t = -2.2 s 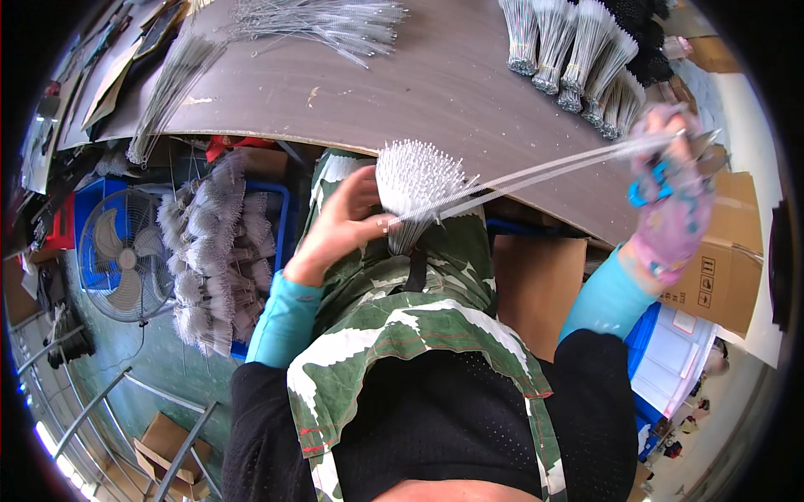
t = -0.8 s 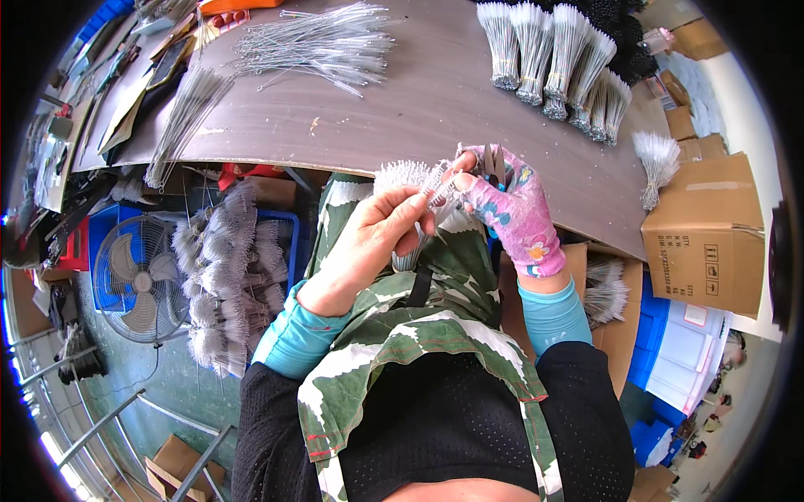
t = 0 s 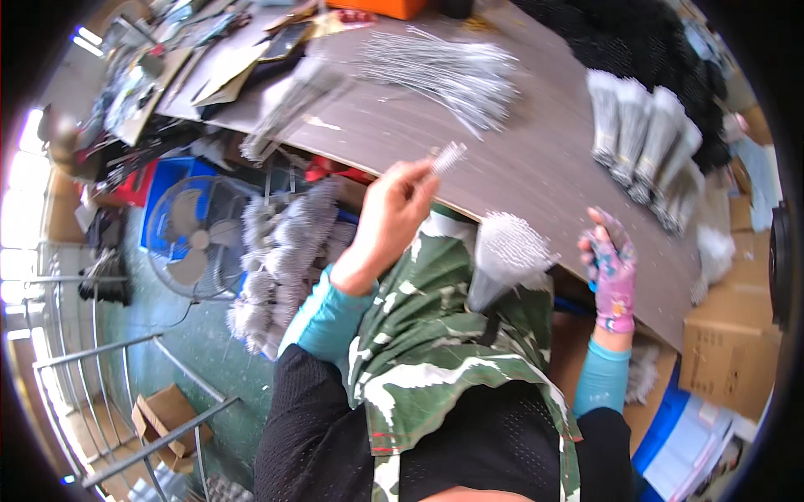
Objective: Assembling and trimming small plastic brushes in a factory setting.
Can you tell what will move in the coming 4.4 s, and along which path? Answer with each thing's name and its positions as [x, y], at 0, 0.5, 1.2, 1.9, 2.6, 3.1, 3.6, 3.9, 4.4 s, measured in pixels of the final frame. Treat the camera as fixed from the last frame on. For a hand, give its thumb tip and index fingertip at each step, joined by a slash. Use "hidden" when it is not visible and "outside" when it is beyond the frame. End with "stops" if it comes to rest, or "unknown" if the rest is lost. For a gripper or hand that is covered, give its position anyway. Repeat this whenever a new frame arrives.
blue-handled thread snips: [603, 245] [584, 239] [586, 252] [558, 255] [619, 246] [614, 287] [554, 276] [558, 277] [556, 303]
pair of thin wire brushes: [430, 172] [294, 85] hidden hidden hidden hidden hidden hidden hidden
thin wire brush: hidden hidden hidden hidden [574, 244] [533, 293] [516, 282] [519, 291] [518, 302]
left hand: [432, 180]/[433, 168] [307, 77]/[304, 70] [384, 164]/[374, 132] [497, 294]/[493, 267] [495, 296]/[488, 262] [436, 259]/[439, 240] [509, 284]/[520, 290] [512, 291]/[521, 291] [515, 307]/[516, 301]
right hand: [598, 227]/[591, 212] [572, 236]/[567, 230] [573, 246]/[565, 243] [538, 267]/[536, 260] [635, 212]/[622, 209] [612, 262]/[603, 254] [536, 280]/[531, 264] [548, 279]/[535, 266] [575, 280]/[534, 294]

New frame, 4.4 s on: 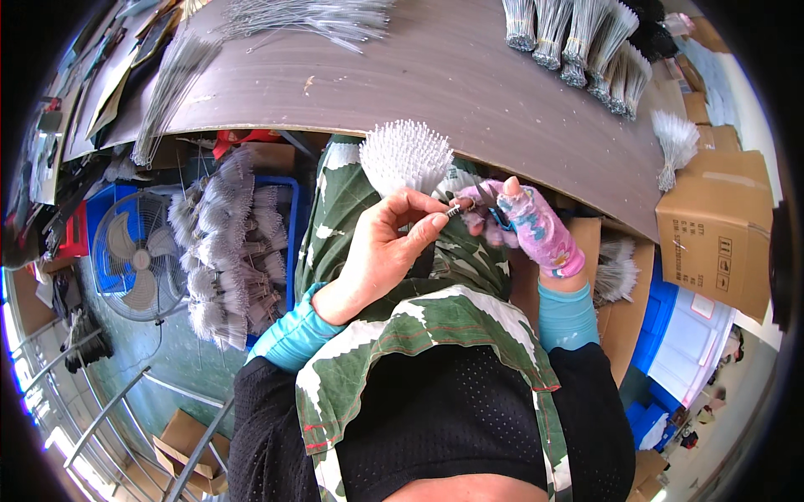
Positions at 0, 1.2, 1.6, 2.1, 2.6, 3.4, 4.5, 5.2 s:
large bundle of white wire brushes: [406, 159] [406, 159] [406, 159] [406, 159] [399, 168] [428, 167] [423, 167] [444, 187]
blue-handled thread snips: [491, 207] [515, 141] [516, 144] [480, 128] [467, 116] [460, 114] [420, 102] hidden
thin wire brush: [445, 215] [169, 51] [178, 61] hidden hidden hidden hidden hidden
left hand: [441, 222]/[442, 214] [179, 35]/[176, 35] [194, 44]/[182, 34] [350, 169]/[346, 158] [439, 210]/[368, 158] [451, 194]/[415, 158] [450, 196]/[412, 153] [458, 219]/[441, 171]
right hand: [508, 175]/[463, 203] [495, 135]/[489, 138] [498, 138]/[493, 140] [471, 114]/[455, 118] [460, 105]/[438, 106] [441, 112]/[446, 101] [402, 111]/[408, 91] [402, 129]/[398, 133]

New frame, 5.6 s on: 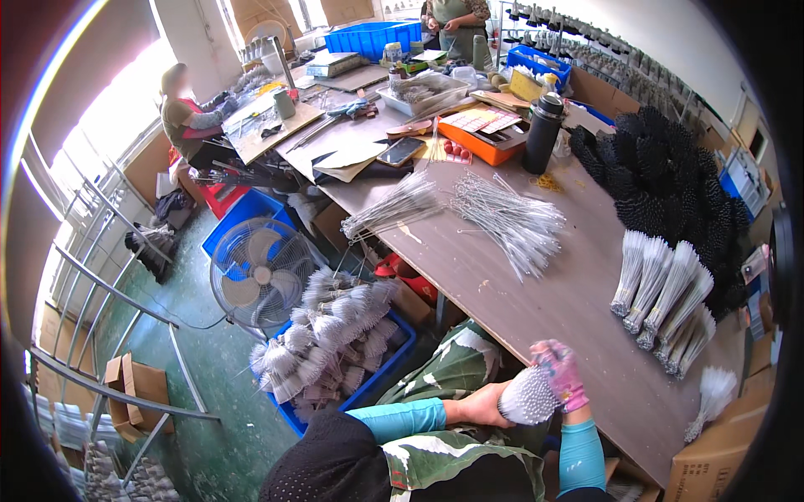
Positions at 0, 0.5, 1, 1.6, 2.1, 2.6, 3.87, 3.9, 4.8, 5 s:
large bundle of white wire brushes: [529, 395] [515, 358] [506, 368] [503, 375] [505, 370] [512, 381] [510, 379] [511, 378] [517, 382] [518, 381]
blue-handled thread snips: hidden [538, 378] [527, 392] [539, 374] [530, 372] [617, 281] [524, 360] [526, 359] [533, 358] [539, 351]
left hand: [514, 424]/[528, 390] [501, 403]/[515, 375] [504, 400]/[516, 376] [502, 401]/[509, 381] [511, 399]/[513, 378] [502, 398]/[506, 389] [514, 408]/[516, 386] [514, 409]/[516, 387] [510, 419]/[515, 391] [510, 418]/[513, 392]
right hand: [541, 345]/[534, 350] [515, 381]/[541, 348] [506, 395]/[540, 362] [534, 376]/[537, 366] [527, 381]/[533, 365] [625, 248]/[621, 250] [517, 366]/[516, 354] [517, 365]/[516, 354] [524, 365]/[520, 351] [524, 357]/[524, 346]

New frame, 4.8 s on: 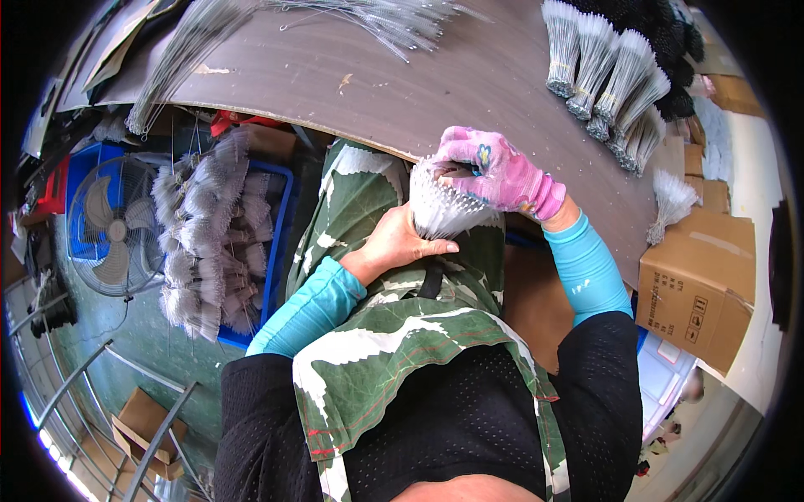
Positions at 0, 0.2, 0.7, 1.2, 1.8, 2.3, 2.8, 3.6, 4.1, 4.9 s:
blue-handled thread snips: [461, 169] [468, 159] [564, 134] [462, 170] [449, 175] [644, 113] [463, 123] [435, 152] [547, 79] [498, 123]
thin wire brush: hidden hidden [457, 155] [377, 181] [389, 180] [363, 132] [393, 167] [376, 157] [364, 140] [169, 39]
thin wire brush: hidden hidden hidden hidden hidden [486, 51] [401, 170] [386, 159] [372, 143] [174, 39]
thin wire brush: hidden hidden hidden hidden hidden hidden hidden hidden [472, 89] [179, 40]
left hand: [453, 252]/[444, 208] [453, 250]/[442, 209] [356, 184]/[366, 153] [408, 197]/[405, 185] [433, 222]/[411, 189] [368, 146]/[386, 151] [381, 173]/[411, 193] [388, 172]/[402, 176] [372, 154]/[391, 155] [176, 26]/[178, 26]
right hand: [451, 183]/[438, 163] [448, 172]/[443, 156] [581, 89]/[564, 75] [453, 179]/[451, 165] [450, 192]/[449, 173] [657, 63]/[649, 45] [438, 127]/[424, 112] [427, 169]/[418, 158] [564, 40]/[549, 31] [481, 118]/[473, 115]

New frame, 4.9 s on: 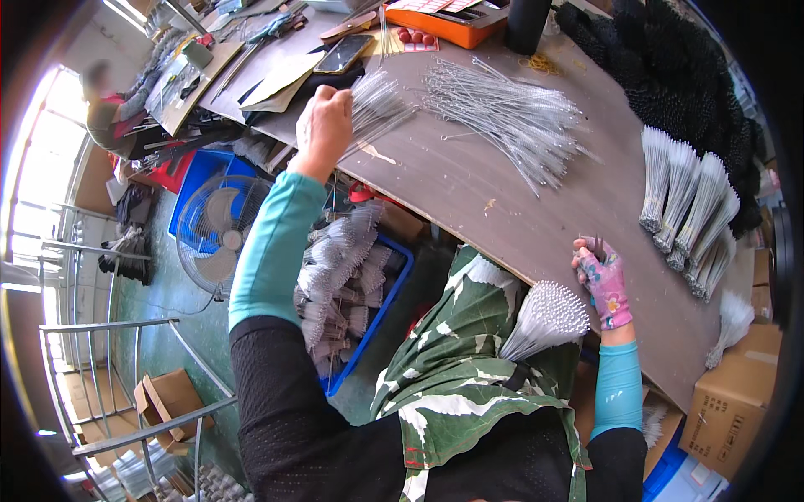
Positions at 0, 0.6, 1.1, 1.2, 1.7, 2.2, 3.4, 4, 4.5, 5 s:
large bundle of white wire brushes: [546, 320] [546, 320] [548, 314] [547, 315] [538, 309] [540, 311] [549, 298] stops
blue-handled thread snips: [594, 255] [598, 263] [585, 314] [583, 318] [579, 331] [575, 276] [608, 330] [585, 333] [595, 336] [585, 368]
thin wire brush: hidden hidden hidden hidden hidden hidden hidden hidden [554, 334] [556, 353]
left hand: [350, 99]/[350, 98] [392, 133]/[384, 100] [521, 363]/[511, 302] [537, 368]/[522, 307] [539, 343]/[529, 312] [541, 344]/[532, 316] [554, 341]/[544, 302] [529, 349]/[509, 300] [533, 352]/[538, 339] [541, 357]/[543, 358]
right hand: [582, 249]/[576, 244] [591, 254]/[583, 247] [578, 315]/[573, 298] [571, 323]/[566, 306] [565, 335]/[563, 323] [559, 285]/[557, 274] [584, 340]/[581, 313] [575, 334]/[584, 306] [577, 329]/[584, 317] [590, 347]/[565, 353]

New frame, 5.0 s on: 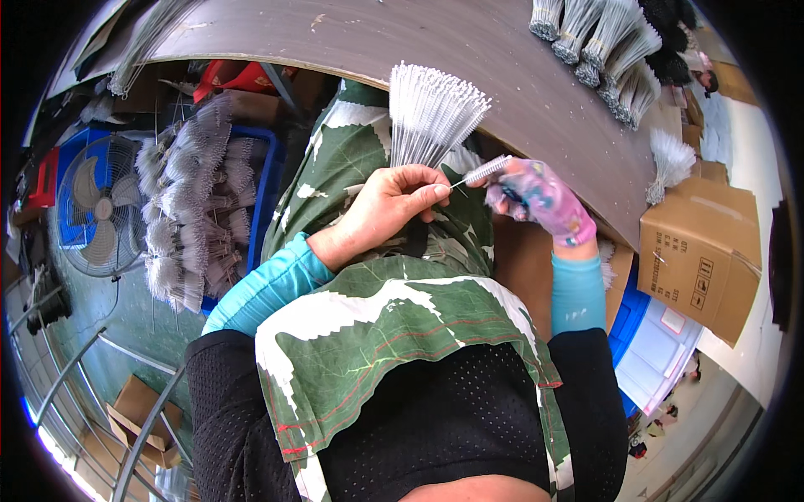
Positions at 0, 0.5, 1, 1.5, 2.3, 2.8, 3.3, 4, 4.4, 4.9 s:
large bundle of white wire brushes: [432, 119] [432, 119] [432, 119] [432, 119] [432, 119] [432, 119] [432, 119] [423, 129] [413, 142] [422, 145]
blue-handled thread snips: [509, 195] [498, 198] [488, 201] [478, 203] [472, 204] [471, 202] [470, 197] [491, 131] [482, 143] [502, 139]
thin wire brush: [462, 182] [475, 204] [477, 210] [471, 196] [470, 194] [470, 192] [469, 190] hidden hidden hidden
left hand: [443, 189]/[447, 191] [458, 206]/[459, 209] [457, 208]/[460, 213] [451, 199]/[461, 199] [452, 197]/[461, 198] [453, 197]/[460, 197] [451, 195]/[459, 196] [446, 183]/[396, 128] [428, 163]/[430, 144] [423, 163]/[424, 145]
right hand: [508, 163]/[476, 180] [480, 196]/[475, 206] [480, 204]/[474, 207] [479, 197]/[470, 214] [472, 192]/[465, 209] [475, 190]/[469, 207] [476, 193]/[468, 205] [476, 127]/[470, 112] [462, 158]/[465, 125] [491, 147]/[486, 131]

